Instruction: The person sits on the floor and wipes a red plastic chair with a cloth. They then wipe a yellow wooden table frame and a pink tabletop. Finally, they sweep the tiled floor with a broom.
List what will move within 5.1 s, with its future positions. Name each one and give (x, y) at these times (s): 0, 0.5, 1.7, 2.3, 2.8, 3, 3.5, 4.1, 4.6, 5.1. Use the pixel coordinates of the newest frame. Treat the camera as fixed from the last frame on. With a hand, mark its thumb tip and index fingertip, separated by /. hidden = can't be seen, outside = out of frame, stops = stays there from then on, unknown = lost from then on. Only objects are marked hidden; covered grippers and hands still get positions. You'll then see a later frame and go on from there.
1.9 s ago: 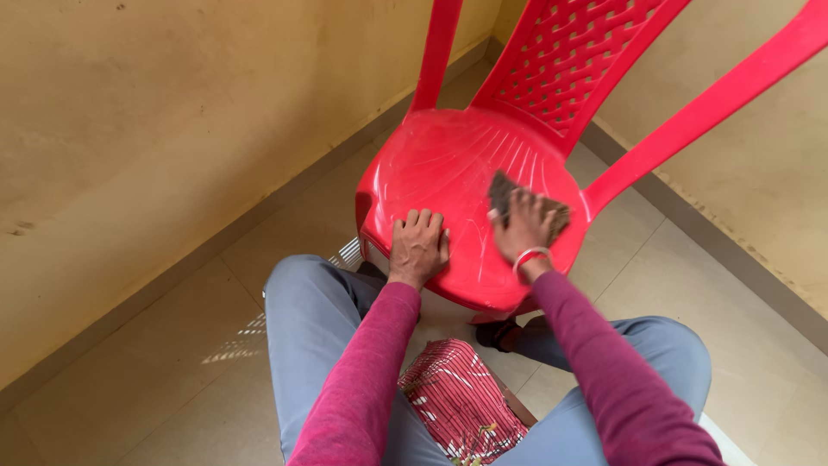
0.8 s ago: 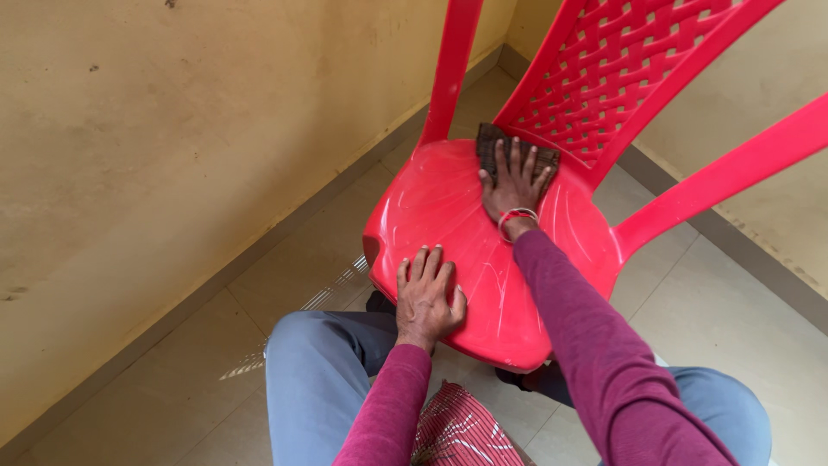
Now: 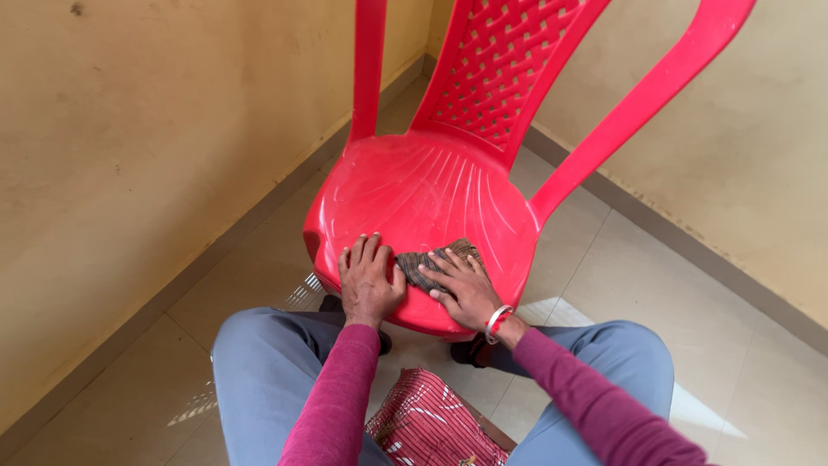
red plastic chair: (448, 168) (448, 158) (448, 151) (444, 154) (452, 171) (458, 180) (458, 188) (464, 201) (464, 209) (461, 216)
brown checked cloth: (435, 264) (468, 180) (444, 137) (460, 145) (473, 218) (431, 275) (430, 258) (507, 313) (496, 356) (510, 350)
left hand: (396, 269)/(387, 249) (396, 271)/(386, 250) (398, 270)/(389, 248) (399, 268)/(389, 248) (399, 273)/(390, 253) (399, 273)/(390, 255) (390, 271)/(374, 251) (388, 271)/(367, 250) stops
right hand: (434, 293)/(423, 266) (473, 186)/(476, 172) (443, 147)/(453, 123) (469, 162)/(464, 129) (478, 235)/(474, 215) (440, 280)/(431, 258) (437, 279)/(426, 260) (526, 327)/(509, 316) (509, 358)/(499, 346) (502, 329)/(513, 319)

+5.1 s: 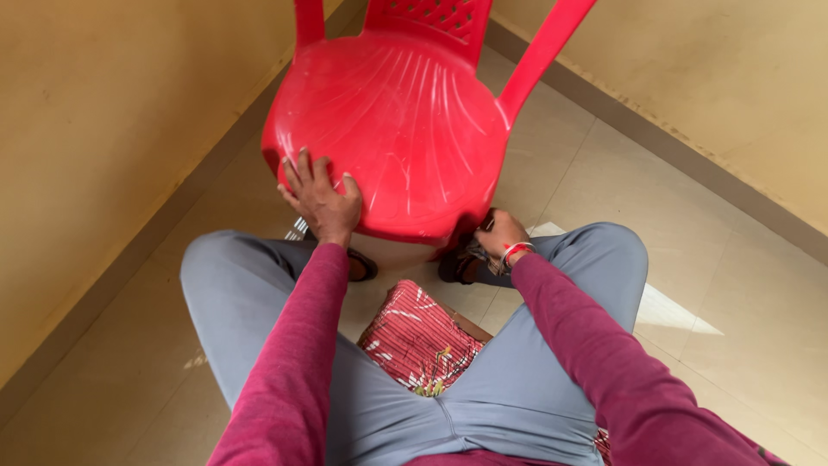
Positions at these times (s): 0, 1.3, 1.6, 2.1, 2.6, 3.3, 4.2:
red plastic chair: (404, 88) (421, 76) (434, 82) (420, 47) stops
brown checked cloth: (484, 250) (507, 162) (516, 133) (466, 113) (438, 187) (434, 198) (440, 167)
left hand: (346, 178)/(329, 162) (370, 207)/(347, 160) (394, 214)/(371, 166) (389, 209)/(364, 166) (423, 182)/(389, 156) (405, 178)/(406, 182) (439, 168)/(402, 136)
right hand: (475, 230)/(486, 219) (507, 149)/(523, 129) (512, 132)/(528, 104) (477, 147)/(463, 121) (457, 186)/(454, 179) (464, 174)/(462, 178) (466, 166)/(460, 133)

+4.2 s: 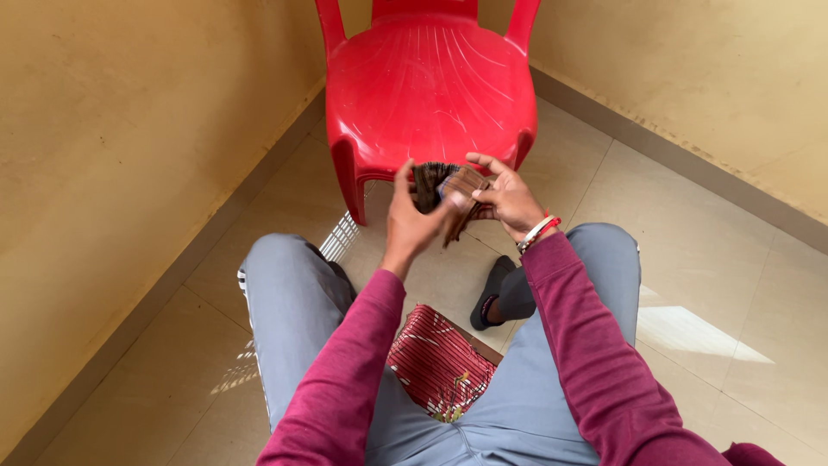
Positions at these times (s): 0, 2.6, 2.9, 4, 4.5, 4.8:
brown checked cloth: (449, 194) (396, 144) (542, 163) outside outside outside
left hand: (448, 196)/(412, 166) (410, 143)/(389, 133) outside (768, 62)/(737, 67) outside outside
right hand: (475, 193)/(468, 161) (408, 130)/(397, 129) (544, 147)/(538, 131) outside outside outside

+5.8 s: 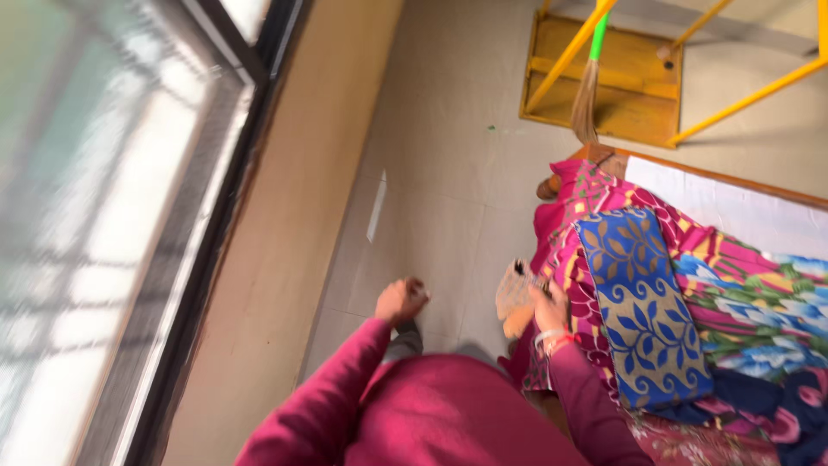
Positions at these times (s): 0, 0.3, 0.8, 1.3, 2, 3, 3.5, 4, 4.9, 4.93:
brown checked cloth: (517, 296) (531, 242) (593, 81) outside outside (686, 37) (676, 48) (649, 28) hidden hidden
green-handled broom: (593, 65) (593, 65) (593, 65) (593, 65) (581, 71) (640, 20) (649, 15) (652, 3) (740, 48) (747, 49)
left hand: (429, 295)/(419, 285) (449, 217)/(439, 211) (506, 84)/(495, 84) outside outside outside outside outside outside outside
right hand: (533, 284)/(532, 278) (550, 229)/(548, 227) (614, 71)/(609, 72) outside outside (692, 28)/(689, 32) (684, 41)/(683, 44) (672, 13)/(672, 15) outside (816, 3)/outside

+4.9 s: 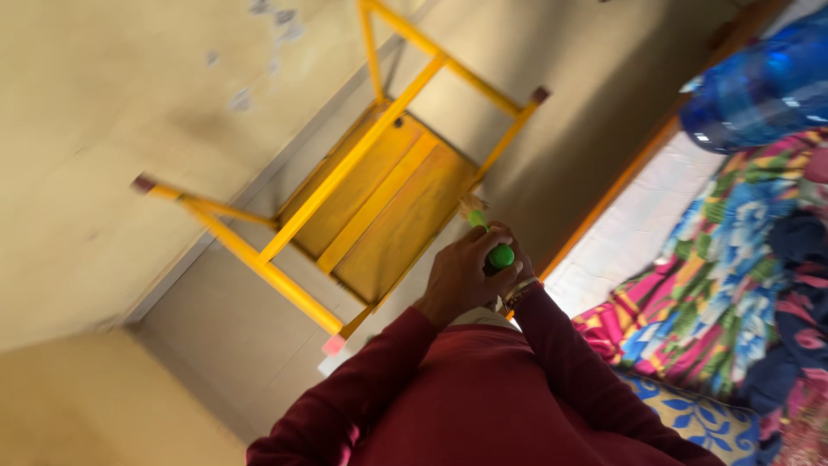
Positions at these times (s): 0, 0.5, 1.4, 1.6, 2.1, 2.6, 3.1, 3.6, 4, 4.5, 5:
brown checked cloth: hidden hidden (657, 11) outside outside outside outside outside outside outside outside
green-handled broom: (483, 225) (568, 144) outside outside outside outside outside outside outside stops
left hand: (516, 268)/(506, 240) (623, 150)/(622, 122) outside outside outside outside outside outside outside outside outside
right hand: (506, 225)/(484, 221) (589, 146)/(568, 144) outside outside outside outside outside outside outside outside outside

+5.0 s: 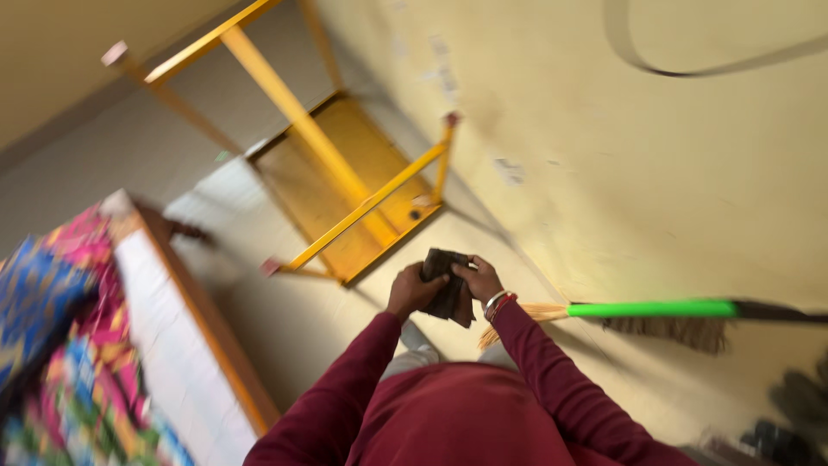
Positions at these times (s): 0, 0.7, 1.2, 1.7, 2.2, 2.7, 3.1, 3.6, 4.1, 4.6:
brown checked cloth: (448, 285) (284, 237) (298, 246) (282, 234) (160, 118) outside outside outside outside outside
yellow table: (336, 181) (336, 181) (343, 172) (339, 169) (330, 153) (324, 143) (313, 129) (301, 113) stops
left hand: (446, 278)/(434, 273) (293, 244)/(279, 240) (299, 252)/(290, 253) (281, 243)/(276, 241) (167, 133)/(146, 119) outside/(41, 3) outside outside outside outside
right hand: (454, 265)/(455, 261) (382, 198)/(385, 198) (376, 171)/(388, 181) (367, 174)/(373, 178) (313, 82)/(329, 87) outside outside outside outside outside

